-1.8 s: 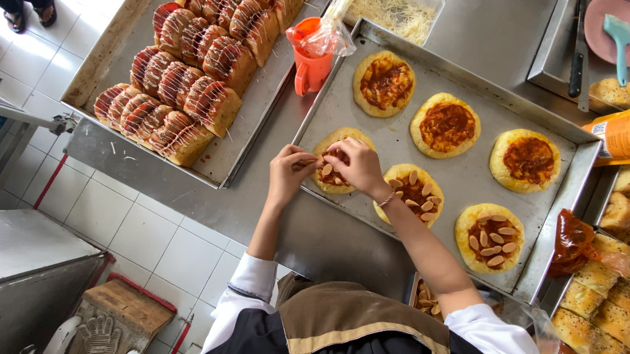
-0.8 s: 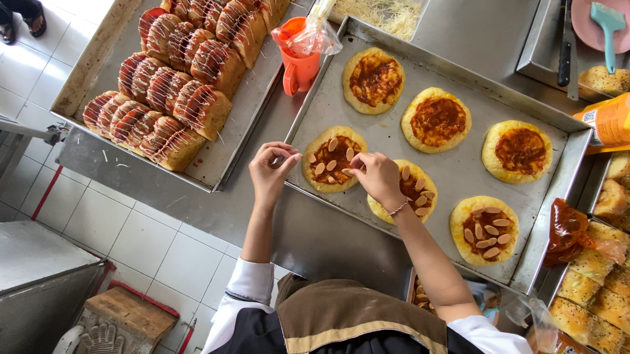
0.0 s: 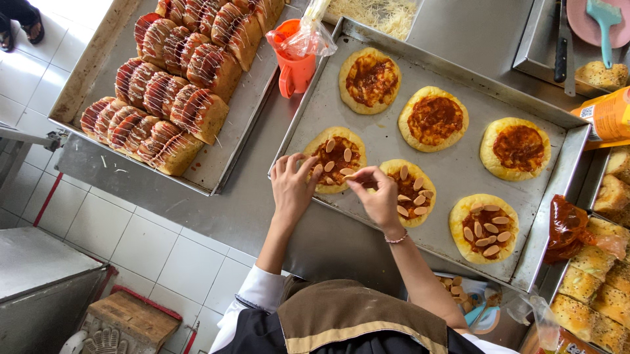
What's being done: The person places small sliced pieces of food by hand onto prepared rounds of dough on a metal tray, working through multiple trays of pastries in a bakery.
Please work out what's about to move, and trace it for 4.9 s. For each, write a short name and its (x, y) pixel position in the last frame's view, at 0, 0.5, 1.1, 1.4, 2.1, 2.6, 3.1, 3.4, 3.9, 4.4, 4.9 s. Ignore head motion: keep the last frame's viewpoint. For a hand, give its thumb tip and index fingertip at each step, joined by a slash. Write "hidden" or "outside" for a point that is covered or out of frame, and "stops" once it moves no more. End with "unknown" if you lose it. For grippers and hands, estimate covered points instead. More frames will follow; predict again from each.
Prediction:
small bunch of sausage slices: hidden hidden hidden hidden (437, 282) (429, 275) (436, 252) (383, 206) (354, 160) (373, 149) (379, 152)
left hand: (319, 170)/(313, 162) (339, 187)/(326, 162) (327, 192)/(320, 181) (372, 224)/(373, 216) (424, 261)/(431, 254) (409, 251)/(414, 245) (395, 240)/(396, 232) (384, 210)/(380, 201) (350, 173)/(347, 164) (343, 152)/(339, 148) (343, 139)/(345, 139)
right hand: (349, 182)/(353, 176) (369, 166)/(371, 162) (367, 152)/(372, 149) (441, 259)/(447, 256) (427, 289)/(439, 270) (421, 279)/(431, 269) (440, 254)/(438, 243) (384, 197)/(385, 190) (355, 165)/(355, 154) (375, 151)/(374, 147) (380, 157)/(380, 151)

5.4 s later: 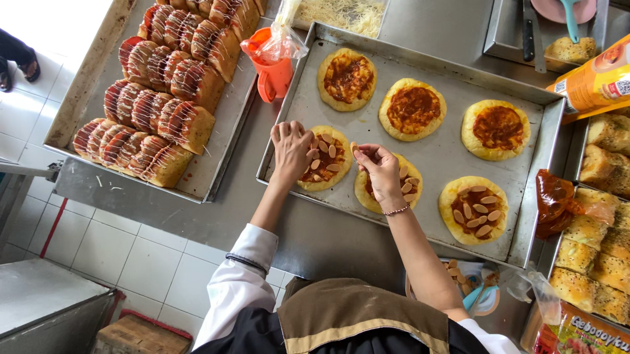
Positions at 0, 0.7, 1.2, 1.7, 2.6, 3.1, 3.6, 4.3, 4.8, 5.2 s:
small bunch of sausage slices: (354, 148) (358, 80) (353, 88) (353, 88) (353, 88) (353, 88) (353, 88) hidden hidden hidden
handful of sausage slices: hidden hidden hidden hidden (445, 268) (439, 263) (456, 273) (411, 126) (369, 54) (365, 49)
left hand: (317, 151)/(311, 142) (301, 163)/(292, 156) (313, 171)/(306, 161) (422, 264)/(428, 254) (425, 266)/(438, 259) (405, 249)/(414, 243) (399, 244)/(408, 238) (337, 215)/(339, 209) (307, 213)/(302, 202) (308, 213)/(301, 202)
right hand: (357, 152)/(359, 147) (352, 78)/(357, 76) (393, 84)/(394, 83) (443, 291)/(467, 281) (428, 265)/(465, 265) (424, 258)/(453, 256) (453, 274)/(462, 266) (416, 120)/(409, 119) (365, 47)/(365, 50) (356, 51)/(358, 51)

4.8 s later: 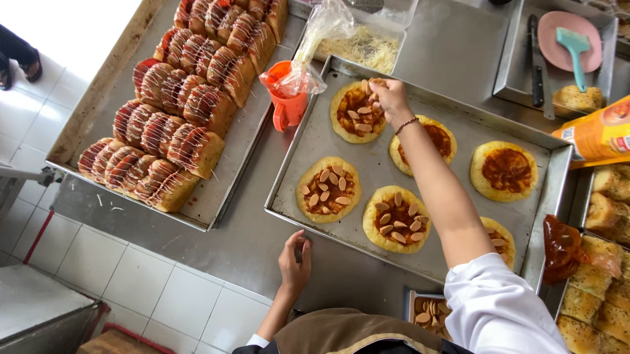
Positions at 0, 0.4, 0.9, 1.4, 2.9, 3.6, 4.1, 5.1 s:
handful of sausage slices: (374, 90) (370, 86) (360, 86) (354, 98) (386, 106) (377, 109) (387, 114) (380, 117)
right hand: (371, 84)/(370, 87) (362, 87)/(364, 87) (352, 88)/(352, 86) (340, 107)/(349, 103) (376, 107)/(377, 105) (370, 98)/(370, 98) (376, 115)/(379, 112) (371, 117)/(374, 114)

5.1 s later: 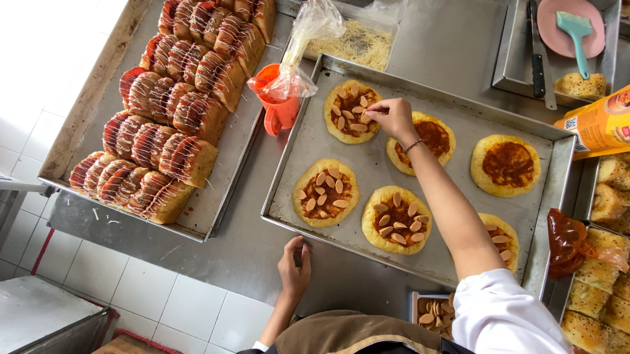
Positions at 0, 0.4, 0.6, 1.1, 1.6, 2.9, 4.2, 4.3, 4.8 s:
handful of sausage slices: (376, 112) (419, 116) (431, 116) (435, 115) (453, 114) (441, 119) hidden hidden hidden
right hand: (367, 113)/(370, 110) (411, 109)/(407, 109) (420, 111)/(424, 116) (420, 116)/(435, 118) (444, 115)/(440, 107) (438, 114)/(439, 109) (417, 318)/(441, 298) (413, 318)/(449, 303) (412, 296)/(438, 294)

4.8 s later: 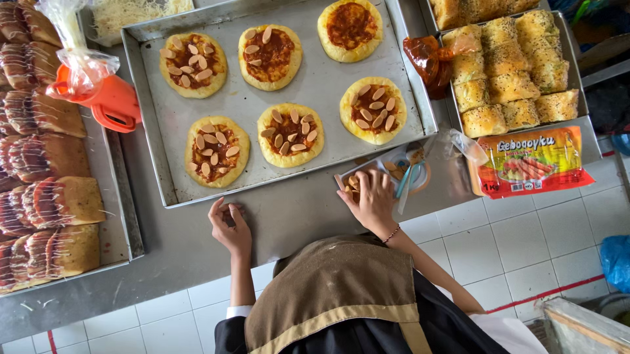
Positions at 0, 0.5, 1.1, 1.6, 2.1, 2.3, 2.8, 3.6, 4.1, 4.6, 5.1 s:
large handful of sausage slices: (354, 184) (353, 180) (352, 103) (294, 44) (287, 41) (294, 39) (295, 39) (301, 52) (284, 64) (302, 59) (300, 65)
right hand: (340, 192)/(359, 175) (349, 181)/(356, 178) (348, 78)/(339, 91) (286, 28)/(283, 36) (274, 44)/(279, 42) (282, 36)/(286, 36) (283, 37)/(285, 38) (290, 58)/(298, 55) (268, 73)/(271, 69) (296, 45)/(289, 51) (285, 76)/(288, 70)

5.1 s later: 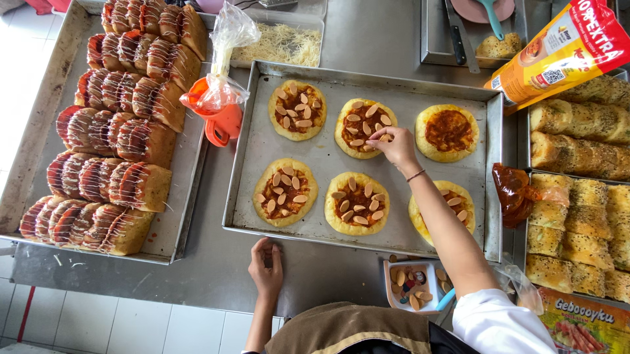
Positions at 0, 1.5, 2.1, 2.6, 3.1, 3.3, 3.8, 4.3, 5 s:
large handful of sausage slices: (385, 139) (390, 134) (397, 138) (497, 229) (538, 313) (532, 307) (509, 251) (482, 126) (465, 121)
oval sausage slice: hidden hidden (386, 160) (386, 160) (385, 119) (380, 114) (440, 131) (445, 133) (445, 133)
left hand: (273, 247)/(267, 239) (273, 250)/(265, 241) (273, 251)/(264, 243) (376, 181)/(379, 165) (377, 149)/(383, 143) (384, 147)/(385, 145) (445, 135)/(445, 133) (419, 264)/(429, 252) (405, 284)/(405, 267)
right hand: (368, 143)/(373, 139) (376, 132)/(384, 136) (381, 131)/(388, 136) (509, 220)/(496, 223) (555, 310)/(543, 304) (550, 302)/(535, 298) (524, 240)/(511, 238) (469, 122)/(470, 123) (463, 112)/(463, 112)

